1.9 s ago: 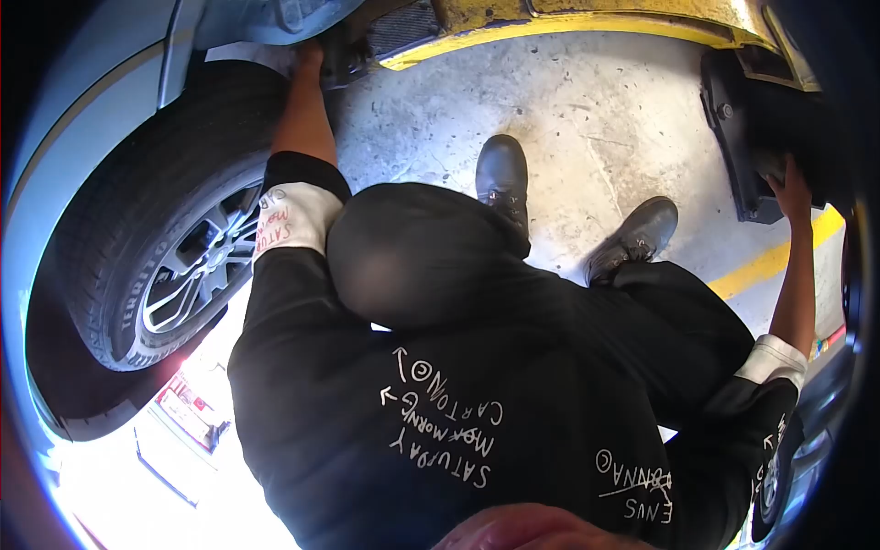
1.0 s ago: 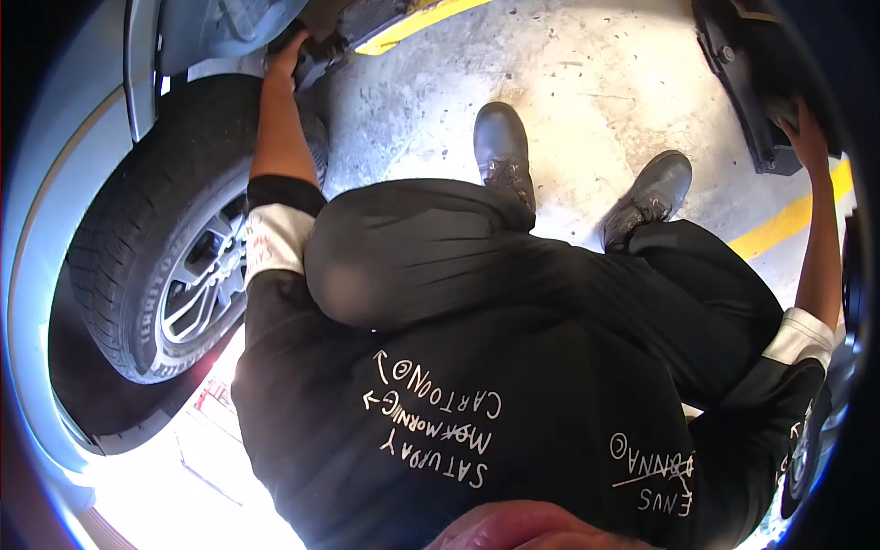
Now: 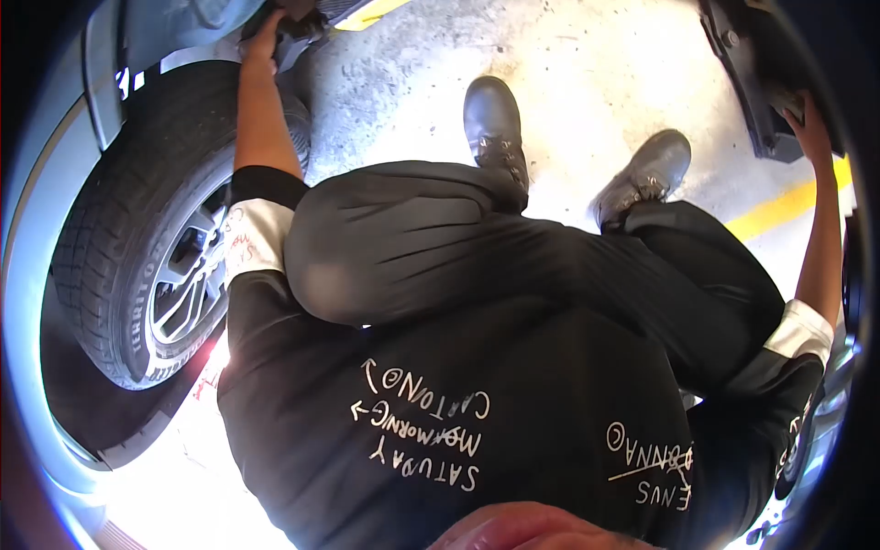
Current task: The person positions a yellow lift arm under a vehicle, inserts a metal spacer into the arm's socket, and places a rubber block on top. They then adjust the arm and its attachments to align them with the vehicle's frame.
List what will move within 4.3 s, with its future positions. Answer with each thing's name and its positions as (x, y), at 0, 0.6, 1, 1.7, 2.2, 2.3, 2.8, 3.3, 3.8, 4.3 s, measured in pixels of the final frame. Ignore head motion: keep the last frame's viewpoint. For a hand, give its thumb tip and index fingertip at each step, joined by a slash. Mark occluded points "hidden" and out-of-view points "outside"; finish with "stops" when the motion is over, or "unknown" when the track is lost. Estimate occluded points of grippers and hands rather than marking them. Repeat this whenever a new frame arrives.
black rubber lift pad block: (275, 30) (301, 67) (366, 138) stops
cylindrical metal spacer: (787, 104) (787, 102) (740, 88) (378, 36) (302, 77) (304, 60) (284, 41) (277, 40) (280, 41) (286, 52)
left hand: (287, 12)/(286, 26) (328, 60)/(271, 83) (386, 127)/(337, 133) (386, 135)/(333, 134) stops
right hand: (786, 104)/(795, 86) (788, 104)/(798, 88) (748, 97)/(752, 69) (382, 6)/(403, 27) (323, 69)/(304, 40) (310, 50)/(314, 21) (265, 28)/(293, 16) (282, 50)/(277, 30) (292, 49)/(276, 33) (288, 54)/(259, 45)

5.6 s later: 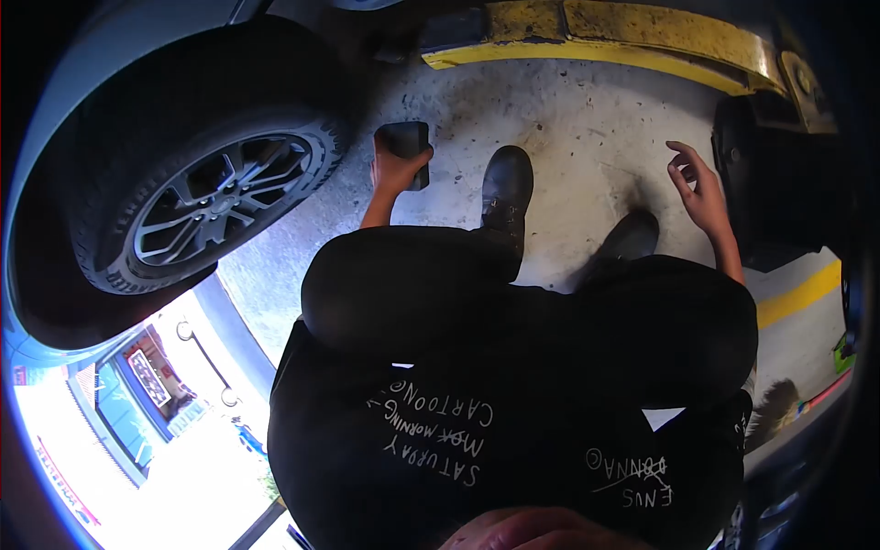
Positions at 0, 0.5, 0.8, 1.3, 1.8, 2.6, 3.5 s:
black rubber lift pad block: (404, 148) (345, 43) (346, 33) (335, 24) (337, 22) (333, 26) hidden
left hand: (429, 156)/(383, 129) (388, 47)/(336, 40) (385, 39)/(316, 35) (374, 21)/(312, 16) (377, 18)/(307, 28) (362, 13)/(335, 2) (338, 15)/(325, 8)
right hand: (672, 168)/(670, 145) (699, 205)/(696, 191) (688, 202)/(684, 189) (679, 209)/(677, 194) (683, 196)/(681, 182) (684, 99)/(693, 74) (632, 54)/(633, 2)

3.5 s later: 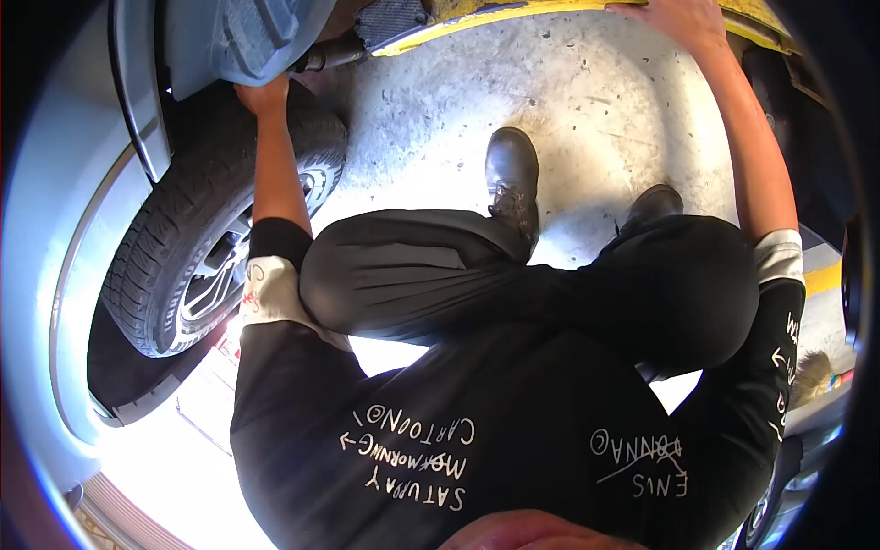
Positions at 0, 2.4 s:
cylindrical metal spacer: (334, 54) (312, 26)
yellow lift arm: (550, 7) (505, 0)
left hand: (270, 53)/(254, 49) outside
right hand: (622, 9)/outside outside

